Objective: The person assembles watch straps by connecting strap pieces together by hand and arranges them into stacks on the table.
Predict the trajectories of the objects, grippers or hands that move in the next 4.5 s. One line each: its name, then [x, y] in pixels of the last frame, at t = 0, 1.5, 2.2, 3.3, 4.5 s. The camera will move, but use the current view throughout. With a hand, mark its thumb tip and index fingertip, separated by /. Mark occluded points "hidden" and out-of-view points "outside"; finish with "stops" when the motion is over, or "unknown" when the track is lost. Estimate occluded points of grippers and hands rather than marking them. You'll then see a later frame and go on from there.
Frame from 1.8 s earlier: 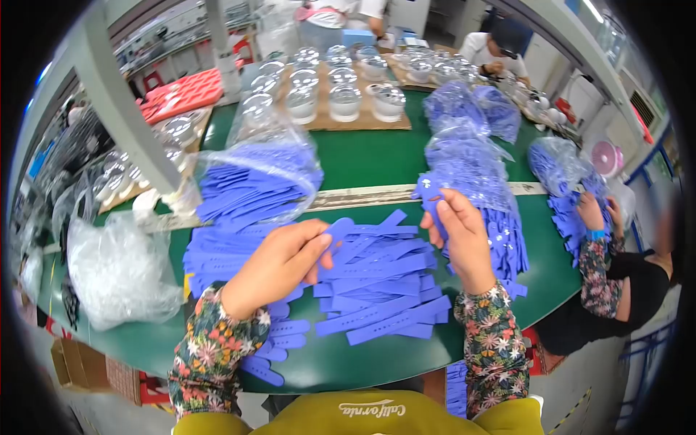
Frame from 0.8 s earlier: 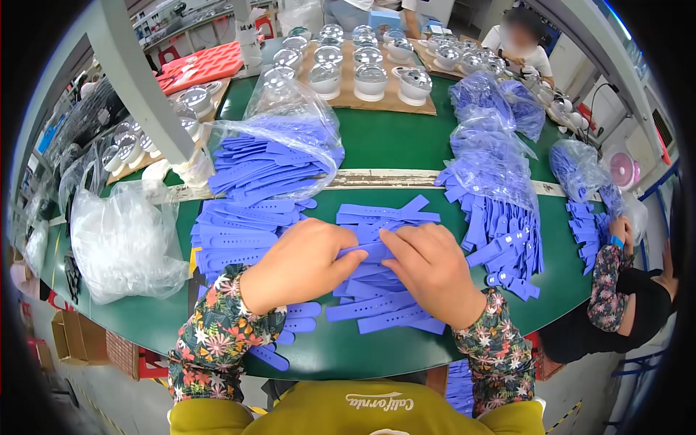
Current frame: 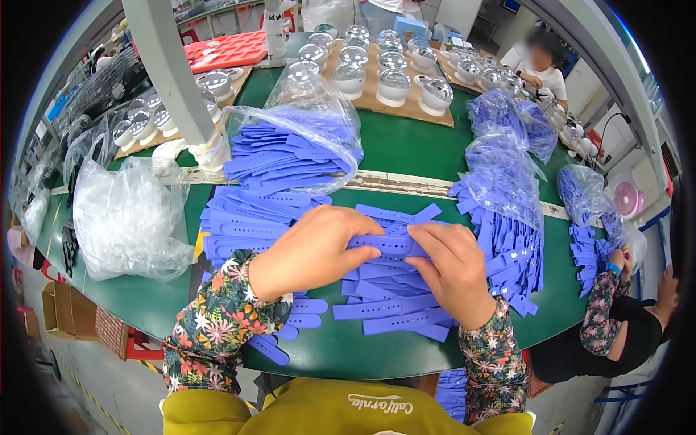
blue perforated strap piece: [381, 245] [387, 260] [397, 239] stops
blue strap piece with metal stud: [415, 248] [419, 264] [429, 244] [444, 244] [436, 241]
left hand: [374, 256]/[379, 234] [389, 274]/[394, 261] [284, 330]/[295, 306] [295, 320]/[302, 302] [302, 322]/[310, 305]
right hand: [412, 262]/[413, 230] [405, 265]/[412, 257] [429, 238]/[431, 233] [458, 249]/[452, 244] [499, 276]/[497, 264]

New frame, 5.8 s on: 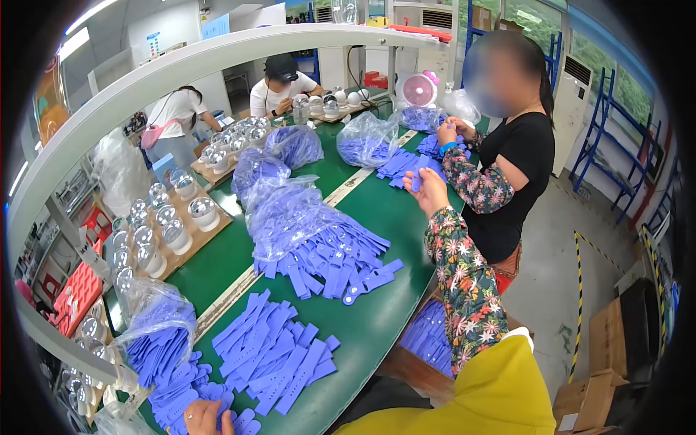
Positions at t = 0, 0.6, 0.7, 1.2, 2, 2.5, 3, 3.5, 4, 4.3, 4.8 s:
blue perforated strap piece: outside outside outside outside outside [204, 349] [208, 358] [231, 364] [236, 364] [239, 366] [241, 369]
blue strap piece with metal stud: [415, 182] [375, 170] [350, 190] [253, 272] [250, 296] [253, 307] [253, 334] [259, 350] stops
left hand: [226, 416]/[218, 405] [220, 413]/[213, 405] [210, 410]/[201, 400] [188, 399]/[185, 394] outside [204, 366]/[194, 345] [209, 374]/[195, 354] [230, 381]/[220, 361] [233, 377]/[220, 360] [234, 376]/[224, 363] [235, 375]/[229, 366]
right hand: [419, 170]/[418, 168] [370, 183]/[371, 184] [336, 190]/[333, 191] [242, 292]/[233, 280] [242, 311]/[231, 291] [245, 324]/[234, 306] [245, 346]/[218, 324] [250, 365]/[230, 347] [251, 364]/[233, 347] [250, 367]/[233, 349] [246, 364]/[237, 354]

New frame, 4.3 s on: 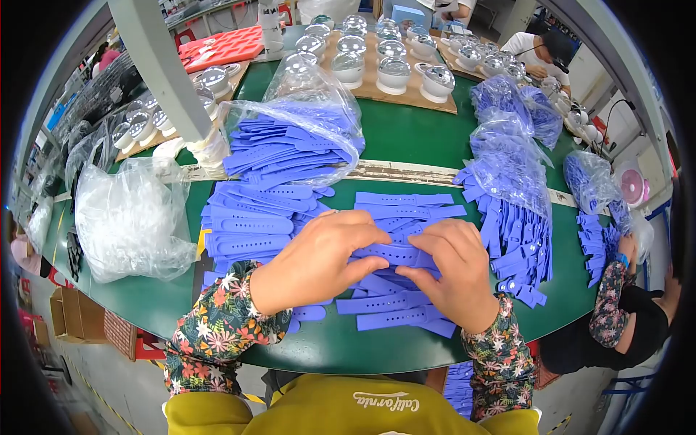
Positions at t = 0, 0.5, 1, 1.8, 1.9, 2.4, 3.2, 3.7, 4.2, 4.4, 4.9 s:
blue perforated strap piece: [383, 254] [379, 258] [387, 228] [386, 244] [386, 244] [386, 244] hidden hidden hidden hidden hidden
blue strap piece with metal stud: [420, 259] [416, 259] [432, 234] [422, 242] [422, 242] [422, 242] hidden hidden hidden hidden hidden
blue perforated strap piece: hidden hidden hidden hidden hidden hidden hidden [295, 321] [367, 203] [377, 229] [386, 259]
blue strap piece with metal stud: hidden hidden hidden hidden hidden hidden hidden [503, 204] [468, 199] [448, 222] [405, 259]
left hand: [379, 267]/[384, 243] [383, 267]/[387, 252] [375, 237]/[378, 209] [375, 254]/[378, 221] [367, 267]/[365, 227] [374, 269]/[371, 236] [275, 257]/[281, 238] [297, 309]/[300, 297] [353, 211]/[358, 211] [373, 234]/[377, 219] [385, 261]/[391, 247]
right hand: [401, 272]/[415, 243] [404, 266]/[413, 251] [423, 234]/[424, 225] [418, 246]/[411, 216] [420, 247]/[412, 217] [424, 243]/[421, 211] [480, 221]/[501, 208] [507, 204]/[500, 189] [469, 207]/[462, 188] [440, 235]/[446, 203] [400, 269]/[402, 242]

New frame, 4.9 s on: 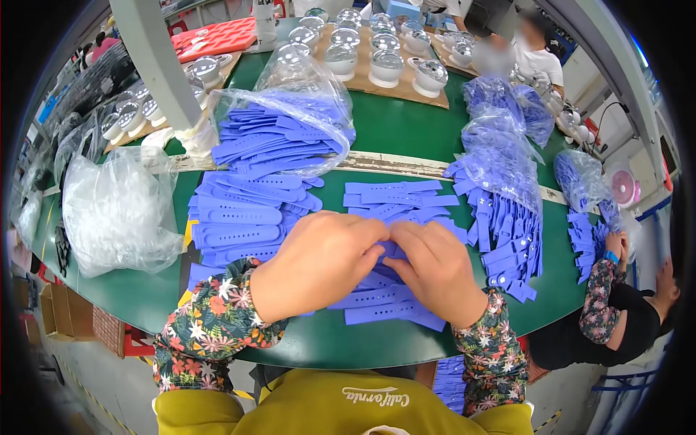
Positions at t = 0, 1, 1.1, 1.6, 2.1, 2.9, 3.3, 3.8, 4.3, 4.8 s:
blue perforated strap piece: [376, 250] [381, 243] [381, 245] [382, 263] [387, 234] hidden hidden hidden hidden hidden
blue strap piece with metal stud: [396, 250] [416, 248] [415, 251] [410, 264] [425, 236] hidden hidden hidden hidden hidden
blue perforated strap piece: hidden hidden hidden hidden hidden [355, 202] [347, 208] [389, 224] [392, 242] [375, 247]
blue strap piece with metal stud: hidden hidden hidden hidden hidden hidden [482, 211] [449, 222] [420, 246] [416, 253]
left hand: [376, 252]/[382, 237] [375, 253]/[378, 232] [376, 254]/[379, 233] [383, 279]/[386, 260] [242, 282]/[248, 265] [336, 214]/[344, 199] [350, 212]/[360, 218] [368, 234]/[379, 205] [373, 262]/[393, 235] [380, 265]/[386, 235]
right hand: [391, 261]/[393, 233] [396, 257]/[404, 233] [395, 259]/[402, 235] [400, 270]/[401, 258] [425, 224]/[424, 214] [470, 223]/[487, 213] [494, 191]/[493, 192] [437, 236]/[449, 202] [408, 263]/[412, 220] [401, 269]/[406, 229]

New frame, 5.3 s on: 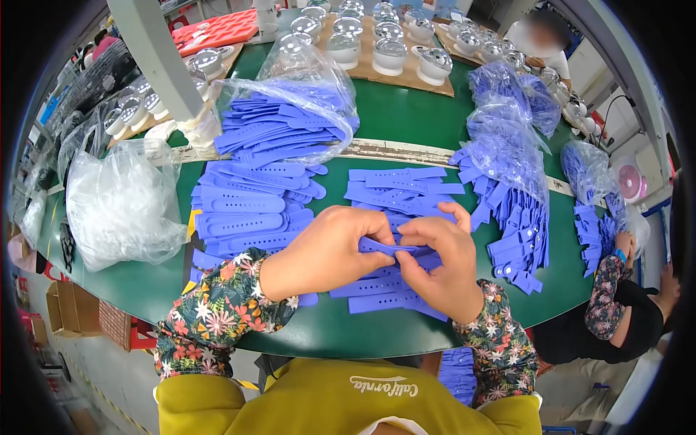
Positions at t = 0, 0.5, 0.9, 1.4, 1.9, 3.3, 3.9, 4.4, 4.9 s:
blue perforated strap piece: [381, 248] [395, 214] hidden hidden hidden hidden hidden hidden hidden
blue strap piece with metal stud: [415, 251] [434, 216] hidden hidden hidden hidden hidden hidden hidden
blue perforated strap piece: hidden hidden [270, 272] [368, 172] [356, 181] [380, 228] [384, 243] [384, 226] hidden
blue strap piece with metal stud: hidden hidden hidden hidden [504, 192] [426, 237] [418, 246] [427, 221] hidden
left hand: [384, 261]/[383, 245] [261, 237]/[267, 208] [267, 276]/[267, 267] [346, 179]/[361, 164] [338, 190]/[352, 163] [379, 246]/[385, 215] [390, 264]/[392, 239] [237, 292]/[241, 274] [236, 279]/[231, 269]
right hand: [402, 254]/[404, 232] [432, 207]/[430, 204] [514, 190]/[514, 180] [467, 213]/[481, 211] [505, 204]/[505, 179] [412, 250]/[414, 217] [407, 251]/[414, 243] [423, 214]/[427, 207] [524, 204]/[525, 198]

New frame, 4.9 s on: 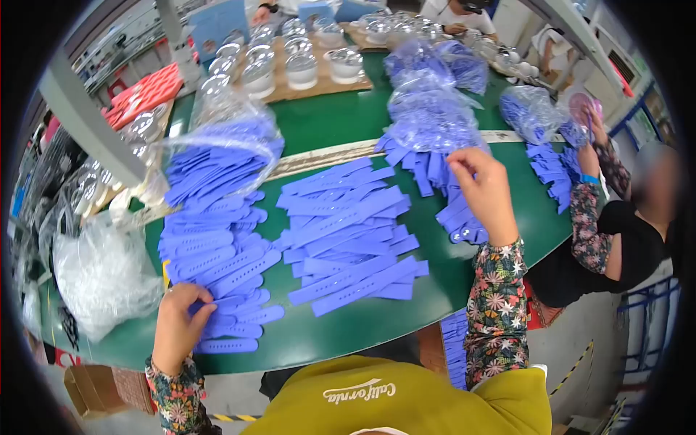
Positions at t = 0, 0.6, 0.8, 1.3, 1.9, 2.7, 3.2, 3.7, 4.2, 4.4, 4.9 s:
blue perforated strap piece: [207, 309] [263, 201] [282, 196] [279, 197] [297, 206] [304, 206] [275, 183] [239, 166] [250, 177] [247, 172] [269, 186]
blue strap piece with metal stud: hidden hidden hidden [399, 147] [360, 171] [362, 189] [344, 193] [313, 194] [275, 141] [268, 136] [313, 169]
left hand: [211, 311]/[203, 303] [243, 216]/[236, 211] [270, 207]/[274, 190] [280, 214]/[277, 184] [296, 225]/[291, 196] [297, 225]/[296, 201] [295, 192]/[290, 182] [266, 184]/[268, 191] [273, 195]/[284, 198] [271, 190]/[281, 191] [278, 199]/[281, 206]
right hand: [454, 163]/[453, 158] [418, 181]/[424, 175] [431, 172]/[433, 171] [402, 160]/[403, 147] [365, 189]/[369, 156] [359, 205]/[357, 172] [339, 210]/[346, 179] [324, 197]/[320, 207] [301, 88]/[288, 144] [296, 86]/[287, 146] [310, 139]/[316, 105]

